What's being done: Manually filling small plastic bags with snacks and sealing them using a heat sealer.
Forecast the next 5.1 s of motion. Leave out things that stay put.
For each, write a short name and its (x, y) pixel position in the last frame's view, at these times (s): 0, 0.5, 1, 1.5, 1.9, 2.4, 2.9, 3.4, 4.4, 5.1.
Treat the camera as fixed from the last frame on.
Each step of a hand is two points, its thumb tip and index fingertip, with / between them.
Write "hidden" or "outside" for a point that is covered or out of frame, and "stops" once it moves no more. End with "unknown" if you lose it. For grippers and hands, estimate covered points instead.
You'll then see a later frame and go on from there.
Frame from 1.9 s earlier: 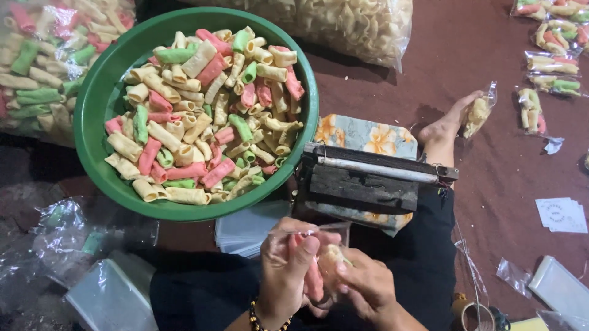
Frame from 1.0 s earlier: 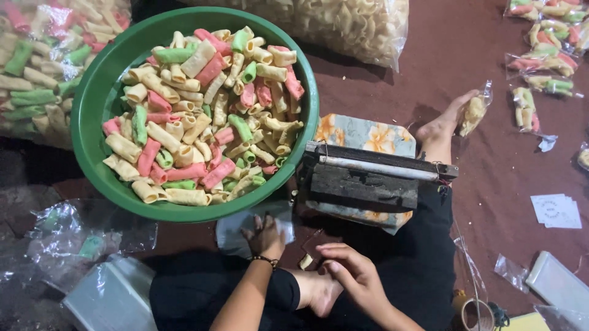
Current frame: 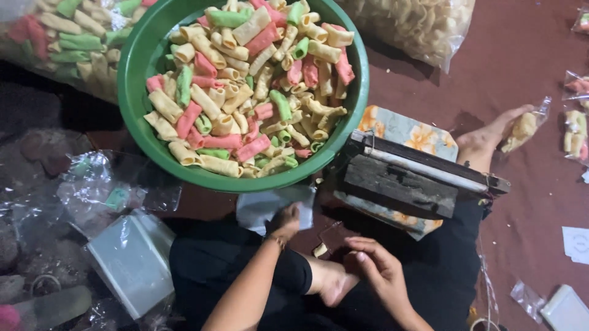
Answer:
small clear plastic bag: hidden hidden (303, 234) (265, 270) (198, 268) (213, 230) (186, 252) (179, 238) (204, 263) (248, 241)
handful of cream and pink snack rolls: hidden hidden hidden hidden hidden hidden hidden (243, 142) (251, 173) (298, 215)
left hand: (298, 211)/(299, 206) (303, 214)/(298, 202) (291, 237)/(308, 223) (254, 263)/(252, 261) (193, 271)/(200, 265) (211, 254)/(207, 217) (159, 259)/(148, 247) (156, 262)/(136, 243) (182, 241)/(186, 231) (234, 236)/(241, 210)
right hand: (360, 256)/(350, 246) (350, 242)/(341, 233) (331, 241)/(335, 246) (284, 190)/(279, 175) (279, 111)/(279, 100) (216, 207)/(214, 208) (221, 145)/(233, 127) (223, 141)/(238, 125) (257, 180)/(234, 166) (307, 230)/(297, 207)

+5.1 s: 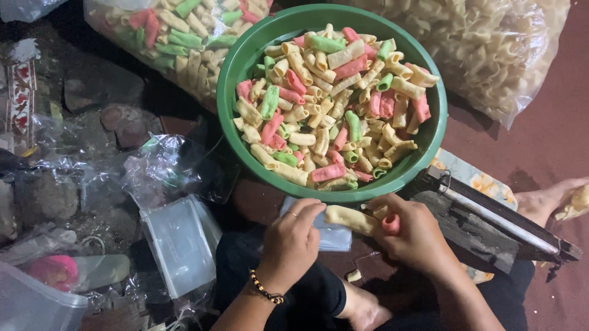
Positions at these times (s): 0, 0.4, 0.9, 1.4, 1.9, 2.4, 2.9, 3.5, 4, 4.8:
small clear plastic bag: (324, 234) (344, 242) (340, 236) (327, 243) (294, 240) (300, 240) (334, 269) (402, 257) (443, 268) (459, 279)
handful of cream and pink snack rolls: (368, 221) (376, 219) (358, 214) (326, 233) (296, 251) (300, 244) (329, 278) (397, 256) (434, 271) (453, 286)
cream snack roll: hidden hidden hidden hidden (303, 132) (311, 154) (351, 261) hidden hidden hidden
left hand: (309, 228)/(323, 204) (335, 247)/(346, 214) (332, 244)/(342, 209) (324, 253)/(330, 205) (287, 261)/(296, 219) (302, 247)/(304, 206) (337, 265)/(342, 222) (410, 269)/(410, 223) (447, 291)/(455, 244) (455, 279)/(460, 267)
right hand: (376, 236)/(369, 213) (372, 222)/(385, 171) (337, 226)/(356, 190) (334, 252)/(333, 244) (310, 140)/(302, 123) (319, 154)/(314, 131) (344, 234)/(340, 231) (430, 251)/(417, 236) (459, 265)/(459, 257) (477, 274)/(470, 261)

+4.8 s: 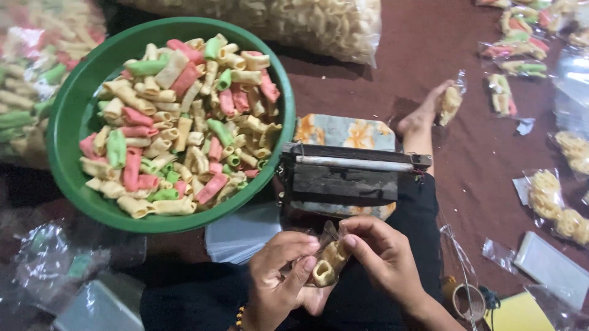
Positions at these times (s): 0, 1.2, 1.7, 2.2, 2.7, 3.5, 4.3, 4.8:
small clear plastic bag: (328, 257) (353, 230) (349, 216) (348, 215) (343, 251) (456, 185) hidden hidden
handful of cream and pink snack rolls: (324, 267) (349, 229) (347, 227) (344, 221) (337, 254) (455, 185) hidden hidden
small clear plastic bag: hidden hidden hidden hidden hidden hidden (290, 244) (243, 277)
left hand: (313, 264)/(314, 250) (328, 236)/(334, 223) (330, 175)/(331, 176) (325, 174)/(327, 174) (309, 228)/(316, 223) (314, 253)/(314, 232) (277, 258)/(275, 232) (236, 300)/(234, 261)
right hand: (350, 242)/(343, 232) (381, 251)/(376, 239) (378, 177)/(377, 178) (376, 175)/(374, 176) (391, 218)/(384, 221) (463, 236)/(429, 193) (300, 254)/(300, 237) (254, 254)/(254, 256)

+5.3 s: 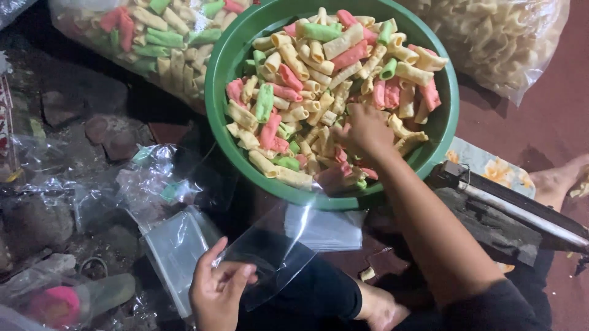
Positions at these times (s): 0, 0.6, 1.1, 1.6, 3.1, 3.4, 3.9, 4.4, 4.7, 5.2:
small clear plastic bag: (271, 253) (268, 254) (311, 255) (340, 267) (361, 271) (352, 272) (318, 262) (294, 227) (311, 232) (356, 261)
handful of green, pink and cream snack rolls: (354, 124) (359, 110) (364, 222) (375, 246) (364, 258) (349, 265) (324, 279) (302, 244) (310, 244) (352, 274)
cream snack roll: hidden hidden hidden hidden hidden hidden hidden hidden (345, 147) (368, 235)
left hand: (249, 270)/(224, 243) (247, 262)/(216, 227) (301, 250)/(310, 229) (343, 260)/(350, 233) (345, 265)/(357, 231) (346, 276)/(361, 241) (320, 297)/(327, 262) (304, 267)/(311, 231) (311, 266)/(312, 217) (346, 285)/(353, 256)
right hand: (333, 132)/(351, 107) (352, 121)/(351, 102) (365, 259)/(358, 225) (379, 283)/(368, 257) (376, 293)/(367, 278) (357, 288)/(351, 264) (359, 149)/(350, 143) (361, 163)/(354, 156) (368, 170)/(353, 142) (379, 234)/(386, 213)

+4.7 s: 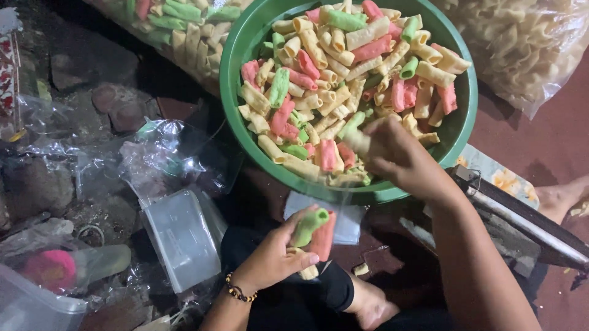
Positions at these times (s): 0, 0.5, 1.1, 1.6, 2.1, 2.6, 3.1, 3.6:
small clear plastic bag: (315, 225) (359, 255) (387, 297) (424, 287) (472, 303) (471, 291) (462, 256) (458, 255)
handful of green, pink and cream snack rolls: (313, 237) (353, 269) (384, 313) (422, 307) (472, 303) (470, 296) (456, 272) (453, 270)
cream snack roll: (357, 142) (376, 233) (385, 264) (429, 286) (469, 300) (472, 283) (470, 241) (469, 239)
left hand: (313, 259)/(317, 210) (348, 280)/(357, 252) (391, 295)/(395, 251) (442, 324)/(446, 265) (468, 311)/(470, 308) (460, 286)/(470, 284) (470, 211)/(468, 213) (471, 211)/(468, 212)
right hand: (378, 167)/(366, 137) (387, 232)/(397, 212) (410, 260)/(414, 257) (471, 279)/(458, 277) (516, 316)/(517, 314) (505, 324)/(503, 307) (527, 242)/(523, 244) (525, 241)/(522, 241)

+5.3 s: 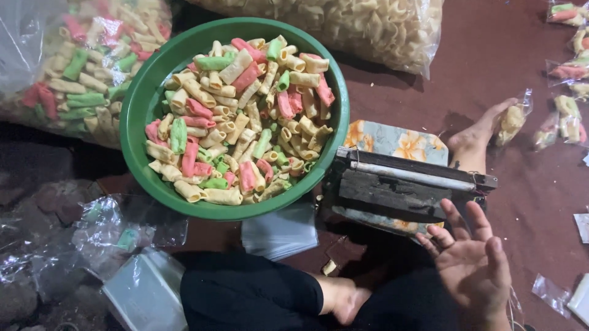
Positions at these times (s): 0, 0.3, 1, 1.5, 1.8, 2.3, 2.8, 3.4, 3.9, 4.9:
small clear plastic bag: hidden hidden hidden hidden (322, 224) (289, 264) (244, 275) (212, 261) (202, 296) (239, 251)
handful of cream and pink snack rolls: hidden hidden hidden hidden hidden hidden hidden hidden (248, 125) (237, 231)
right hand: (492, 241)/(472, 202) (469, 242)/(452, 208) (400, 254)/(390, 234) (390, 259)/(381, 240) (381, 261)/(375, 240) (314, 277)/(308, 272) (282, 192)/(267, 187) (256, 117)/(262, 109) (250, 137)/(235, 117) (224, 255)/(226, 236)

